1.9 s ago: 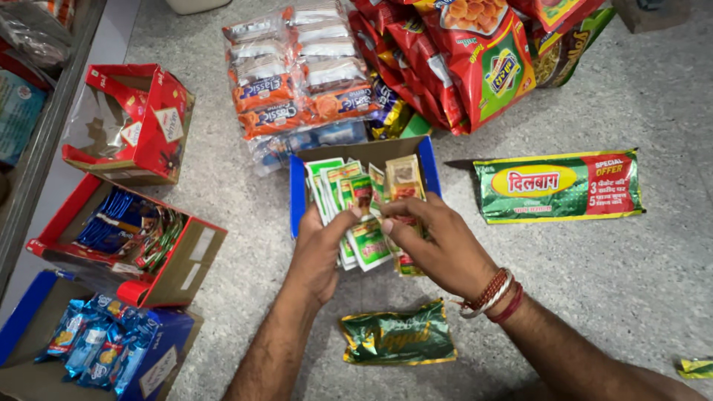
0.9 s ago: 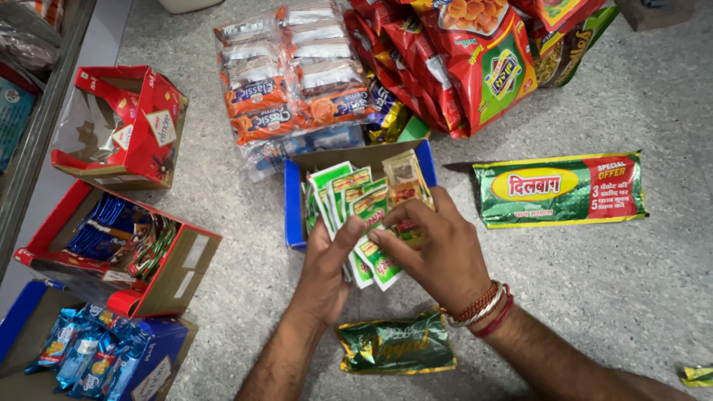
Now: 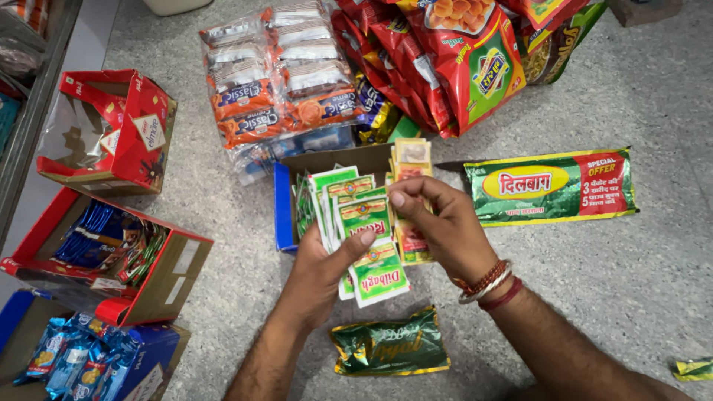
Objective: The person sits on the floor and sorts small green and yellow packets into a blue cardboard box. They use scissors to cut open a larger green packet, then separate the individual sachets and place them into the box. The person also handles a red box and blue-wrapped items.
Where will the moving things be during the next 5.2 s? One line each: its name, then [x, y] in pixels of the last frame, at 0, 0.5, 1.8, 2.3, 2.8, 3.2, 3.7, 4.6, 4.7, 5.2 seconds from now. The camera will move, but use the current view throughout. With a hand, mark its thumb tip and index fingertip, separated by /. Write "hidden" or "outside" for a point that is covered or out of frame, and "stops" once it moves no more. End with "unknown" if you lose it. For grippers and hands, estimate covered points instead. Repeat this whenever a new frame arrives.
stack of green and white sachets: [359, 232] [359, 235] [358, 198] [351, 194] [347, 187] [357, 199] [367, 200] stops
stack of yellow sachets: [412, 189] [412, 189] [431, 164] [434, 162] [437, 158] [440, 154] [428, 159] [402, 162] [400, 164] [404, 173]
left hand: [368, 233]/[373, 207] [370, 234]/[369, 210] [375, 219]/[348, 160] [388, 207]/[389, 178] [380, 205]/[385, 174] [373, 210]/[381, 195] [374, 159]/[372, 161] [392, 145]/[404, 144] [382, 143]/[405, 142] [374, 137]/[378, 133]
right hand: [401, 201]/[394, 202] [401, 204]/[398, 210] [413, 180]/[418, 183] [417, 176]/[419, 178] [416, 176]/[422, 175] [420, 169]/[422, 173] [409, 167]/[410, 176] [405, 189]/[417, 142] [403, 187]/[415, 148] [396, 191]/[425, 126]

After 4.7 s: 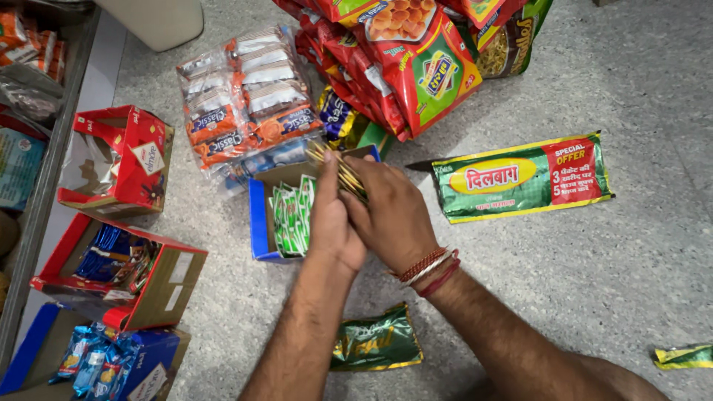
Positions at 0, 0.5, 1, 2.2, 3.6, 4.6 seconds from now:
stack of yellow sachets: [343, 173] [346, 181] [348, 184] [369, 213] [337, 196] [351, 196]
left hand: [325, 155]/[352, 151] [316, 151]/[327, 145] [323, 155]/[322, 144] [364, 168]/[368, 154] [330, 152]/[343, 161] [344, 168]/[350, 177]
right hand: [344, 194]/[348, 157] [335, 199]/[348, 138] [337, 201]/[347, 139] [372, 182]/[380, 171] [327, 212]/[328, 168] [349, 207]/[352, 184]

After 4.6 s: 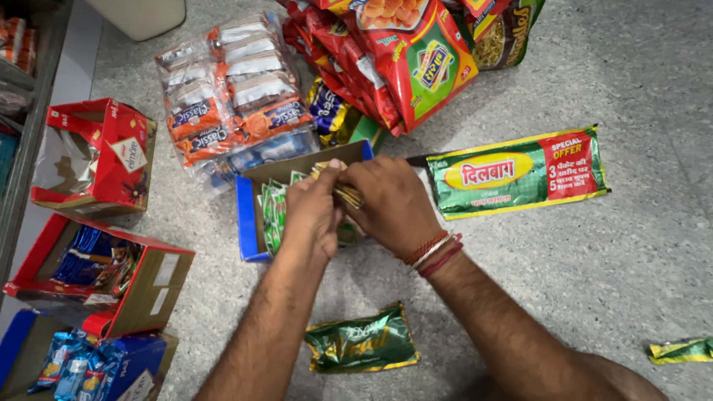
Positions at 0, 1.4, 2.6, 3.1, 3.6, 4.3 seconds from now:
stack of yellow sachets: [343, 189] [360, 195] [309, 218] stops
dark green Royal pouch: [361, 341] [361, 341] [364, 338] [364, 309] [367, 290] [361, 286]
large green and red Dilbag pouch: [517, 172] [517, 172] [517, 172] [517, 172] [520, 177] [488, 215]
left hand: [335, 161]/[342, 170] [364, 205]/[352, 191] [321, 305]/[324, 289] [337, 269]/[332, 258] [351, 288]/[351, 265] [346, 281]/[351, 262]
right hand: [341, 201]/[344, 177] [374, 169]/[371, 161] [345, 305]/[337, 281] [362, 257]/[364, 251] [429, 220]/[450, 185] [592, 265]/[683, 252]

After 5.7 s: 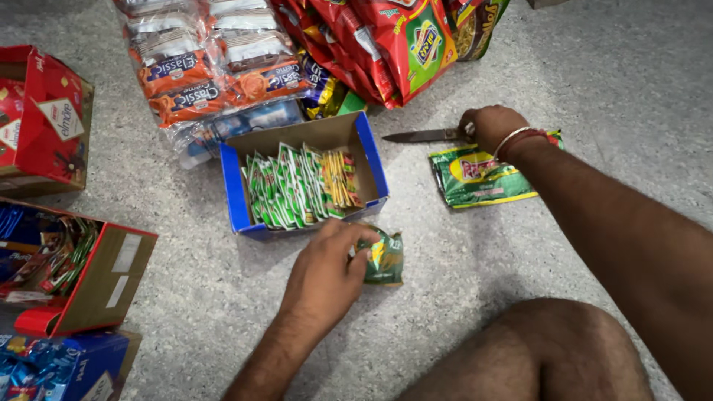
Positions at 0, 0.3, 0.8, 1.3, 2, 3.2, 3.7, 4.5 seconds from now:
dark green Royal pouch: [378, 256] [382, 261] [379, 267] [337, 206] [242, 141] [230, 107] [231, 116] [223, 137]
brass-handled scissors: [440, 136] [438, 137] [437, 131] [434, 109] [306, 121] [290, 164] [283, 169] [280, 185]
left hand: [365, 256]/[373, 240] [365, 259]/[376, 243] [363, 262]/[373, 244] [284, 202]/[295, 177] [211, 158]/[184, 118] [217, 150]/[154, 91] [218, 158]/[164, 89] [210, 176]/[184, 98]
right hand: [475, 135]/[463, 131] [460, 142]/[460, 135] [469, 128]/[469, 118] [492, 145]/[456, 133] [341, 210]/[323, 155] [351, 228]/[307, 200] [345, 247]/[304, 205] [338, 256]/[303, 210]

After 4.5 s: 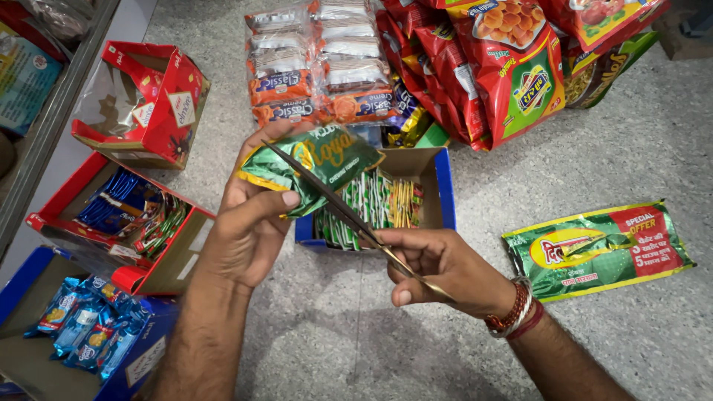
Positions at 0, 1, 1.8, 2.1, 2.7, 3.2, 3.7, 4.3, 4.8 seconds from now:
dark green Royal pouch: [312, 165] [328, 177] [284, 158] [243, 147] [274, 162] [322, 182] [394, 225] [395, 249] [378, 243]
brass-handled scissors: [354, 221] [349, 227] [354, 242] [493, 219] [538, 180] [502, 188] [514, 185] stops
left hand: [294, 202]/[286, 124] [305, 212]/[308, 139] [259, 197]/[248, 138] [213, 187]/[203, 137] [239, 199]/[238, 144] [279, 216]/[285, 152] [362, 245]/[378, 180] [370, 202]/[359, 207] [319, 180]/[331, 191]
right hand: [394, 299]/[367, 241] [385, 302]/[353, 251] [405, 317]/[368, 267] [475, 252]/[460, 188] [513, 186]/[535, 186] [478, 198]/[494, 174] [437, 230]/[409, 193] [400, 235]/[404, 223] [399, 252]/[386, 223]

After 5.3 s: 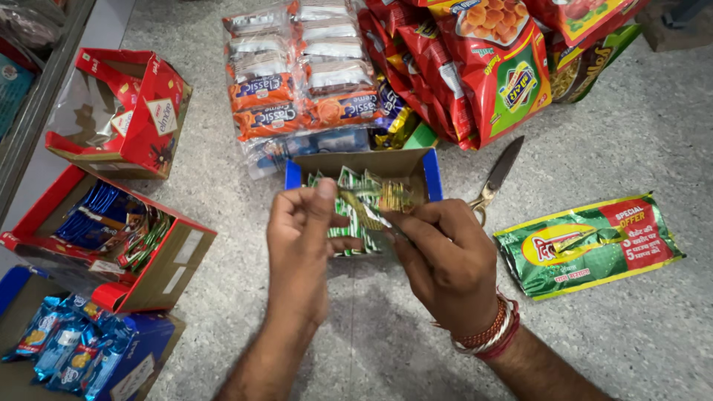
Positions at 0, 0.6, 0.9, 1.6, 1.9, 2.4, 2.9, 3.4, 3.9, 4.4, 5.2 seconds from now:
dark green Royal pouch: [365, 212] [398, 225] [402, 227] [393, 224] [385, 231] [395, 228] [379, 229] [381, 210] [437, 188] [436, 191] [554, 169]
left hand: [323, 189]/[325, 199] [375, 221]/[370, 200] [379, 229]/[381, 225] [381, 237]/[383, 198] [375, 231]/[384, 196] [368, 222]/[374, 198] [353, 216]/[336, 211] [327, 212]/[323, 192] [355, 211]/[373, 217] [365, 221]/[381, 208] [297, 189]/[303, 186]
right hand: [395, 236]/[392, 212] [394, 245]/[397, 205] [403, 215]/[413, 221] [408, 229]/[406, 199] [400, 246]/[401, 200] [423, 221]/[419, 195] [416, 228]/[412, 207] [459, 179]/[433, 170] [516, 155]/[511, 148] [520, 155]/[526, 149] [637, 129]/[639, 122]

